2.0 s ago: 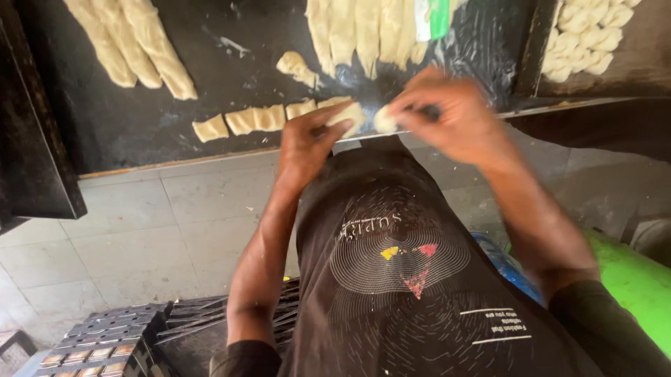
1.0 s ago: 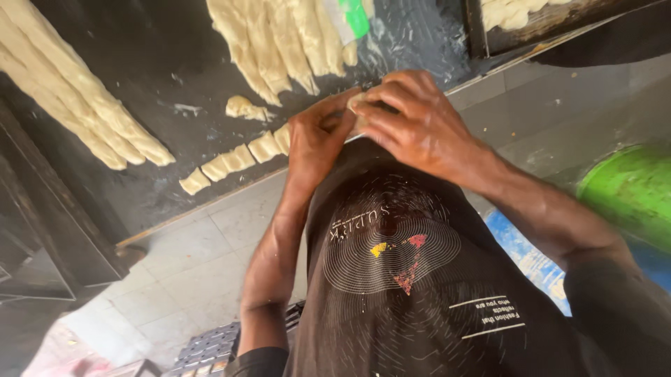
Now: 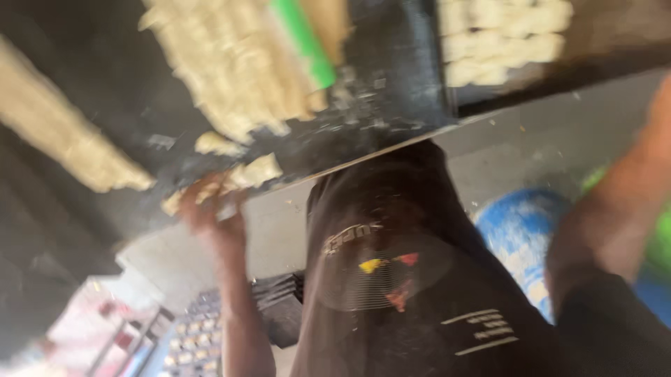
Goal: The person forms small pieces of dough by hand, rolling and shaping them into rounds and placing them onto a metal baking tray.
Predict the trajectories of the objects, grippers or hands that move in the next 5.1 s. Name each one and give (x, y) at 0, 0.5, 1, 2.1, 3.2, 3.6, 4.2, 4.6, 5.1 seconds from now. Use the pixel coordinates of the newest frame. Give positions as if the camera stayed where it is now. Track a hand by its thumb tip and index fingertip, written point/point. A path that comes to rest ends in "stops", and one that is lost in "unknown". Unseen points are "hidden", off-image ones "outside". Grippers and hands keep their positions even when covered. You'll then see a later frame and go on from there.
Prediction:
small dough piece: (241, 176) (191, 186) (233, 144) (296, 166) hidden hidden hidden hidden hidden
small dough piece: (265, 168) (265, 168) (265, 168) hidden hidden (189, 179) (219, 177) (252, 178) (272, 173)
irregular dough scrap: (217, 145) (202, 145) hidden (216, 133) (216, 133) (216, 133) (278, 168) hidden hidden
left hand: (239, 185)/(226, 172) (200, 189)/(191, 169) (245, 144)/(234, 125) (307, 170)/(300, 144) (220, 135)/(226, 125) (206, 188)/(189, 173) (235, 173)/(229, 151) (280, 173)/(281, 142) (291, 176)/(284, 149)

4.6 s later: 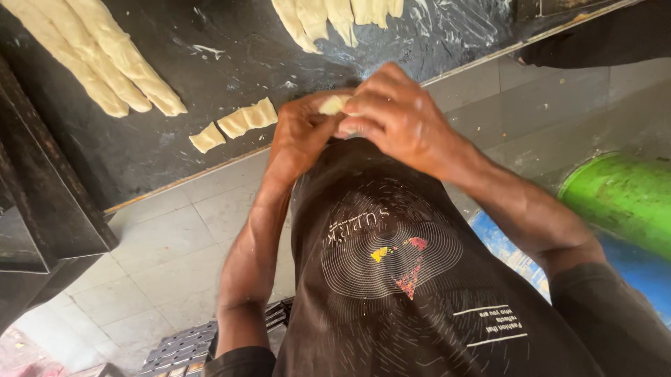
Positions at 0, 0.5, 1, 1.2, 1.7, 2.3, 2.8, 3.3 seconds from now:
small dough piece: (334, 105) (365, 95) (369, 105) (403, 97) (561, 13) hidden hidden hidden
small dough piece: (260, 113) (260, 113) (260, 113) (260, 113) (260, 113) (199, 102) (303, 79) (355, 83)
tiny dough lump: outside outside outside outside outside outside (356, 32) hidden
left hand: (347, 115)/(348, 82) (367, 111)/(367, 77) (370, 97)/(368, 78) (404, 87)/(415, 73) (326, 28)/(336, 10) (193, 108)/(186, 99) (308, 86)/(304, 70) (351, 98)/(363, 75)
right hand: (349, 131)/(348, 105) (377, 109)/(371, 82) (377, 116)/(371, 89) (419, 106)/(425, 80) (589, 5)/(591, 9) outside (383, 42)/(377, 34) (365, 116)/(360, 94)

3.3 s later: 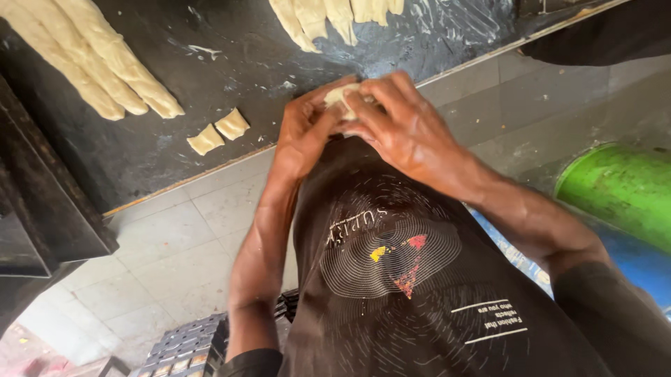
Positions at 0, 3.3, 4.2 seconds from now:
small dough piece: (232, 125) (285, 128) (373, 85)
left hand: (339, 111)/(350, 86) (285, 125)/(285, 108) (372, 101)/(372, 63)
right hand: (355, 128)/(348, 108) outside (380, 93)/(375, 76)

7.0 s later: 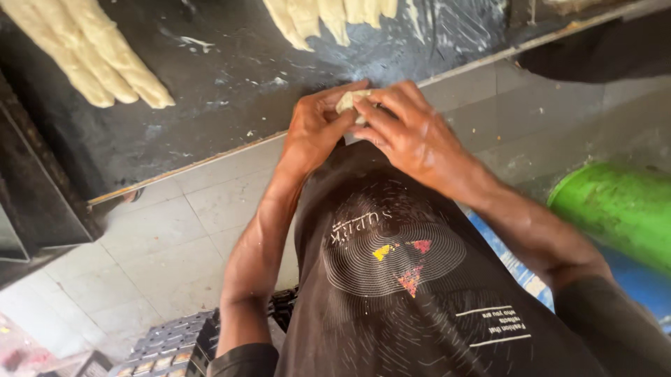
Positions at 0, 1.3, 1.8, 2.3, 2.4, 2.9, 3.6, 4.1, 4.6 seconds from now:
long dough strip: hidden hidden hidden hidden hidden (350, 23) (361, 82) (407, 70) (520, 46)
left hand: (359, 118)/(367, 90) (370, 43)/(380, 40) (255, 151)/(251, 141) (208, 198)/(205, 185) (211, 209)/(208, 196) (352, 58)/outside (370, 123)/(349, 60) (394, 87)/(380, 47) (372, 104)/(360, 56)
right hand: (365, 135)/(363, 114) outside unknown

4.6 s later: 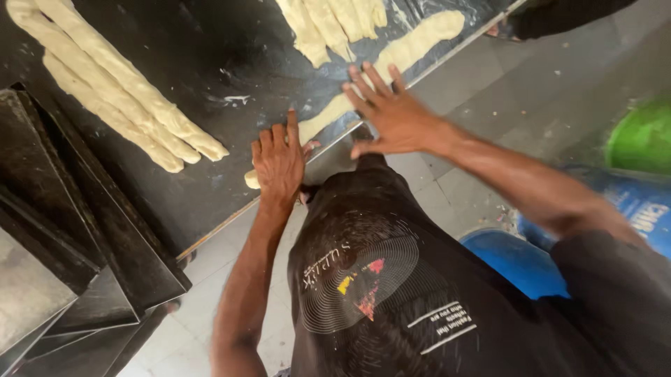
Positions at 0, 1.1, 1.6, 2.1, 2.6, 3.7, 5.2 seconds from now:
green-handled dough scraper: hidden hidden hidden (165, 164) (230, 122) outside outside
long dough strip: (351, 99) (311, 57) (227, 110) (253, 151) (253, 151) hidden hidden
small dough piece: hidden hidden hidden hidden (219, 183) (278, 176) (307, 141)
left hand: (317, 145)/(289, 112) (242, 187)/(220, 162) (229, 207)/(198, 184) (240, 204)/(197, 191) (226, 198)/(207, 179) (284, 184)/(274, 164) (313, 149)/(301, 125)
right hand: (353, 148)/(347, 72) (268, 224)/(233, 176) (258, 64)/(251, 28) (206, 158)/(180, 144) (261, 116)/(236, 98) outside unknown

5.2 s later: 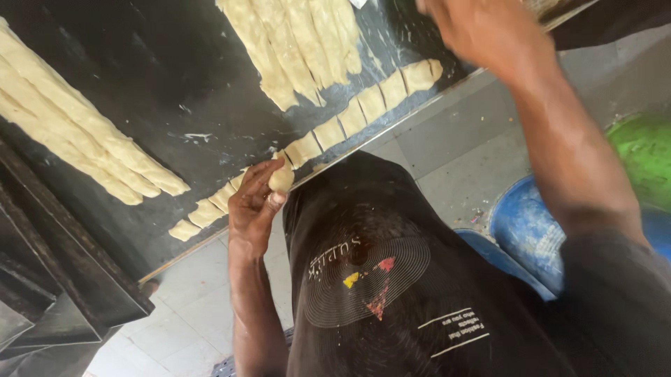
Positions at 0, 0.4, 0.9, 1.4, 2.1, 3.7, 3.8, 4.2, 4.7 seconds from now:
small dough piece: (281, 177) (314, 147) (285, 163) (230, 52) (264, 130) hidden hidden hidden hidden
ragged dough piece: (371, 104) (371, 104) (346, 128) (185, 67) (211, 98) stops
small dough piece: (416, 76) (416, 76) (416, 76) (416, 76) (416, 76) (416, 76) (416, 76) (352, 19) (398, 41)
small dough piece: (433, 70) (433, 70) (433, 70) (433, 70) (433, 70) (433, 70) (433, 70) (391, 41) hidden
left hand: (287, 188)/(277, 159) (320, 157)/(318, 138) (292, 170)/(289, 149) (232, 61)/(221, 49) (266, 133)/(279, 113) (361, 127)/(358, 108) (378, 137)/(380, 115) (335, 40)/(337, 21) (394, 48)/(394, 27)

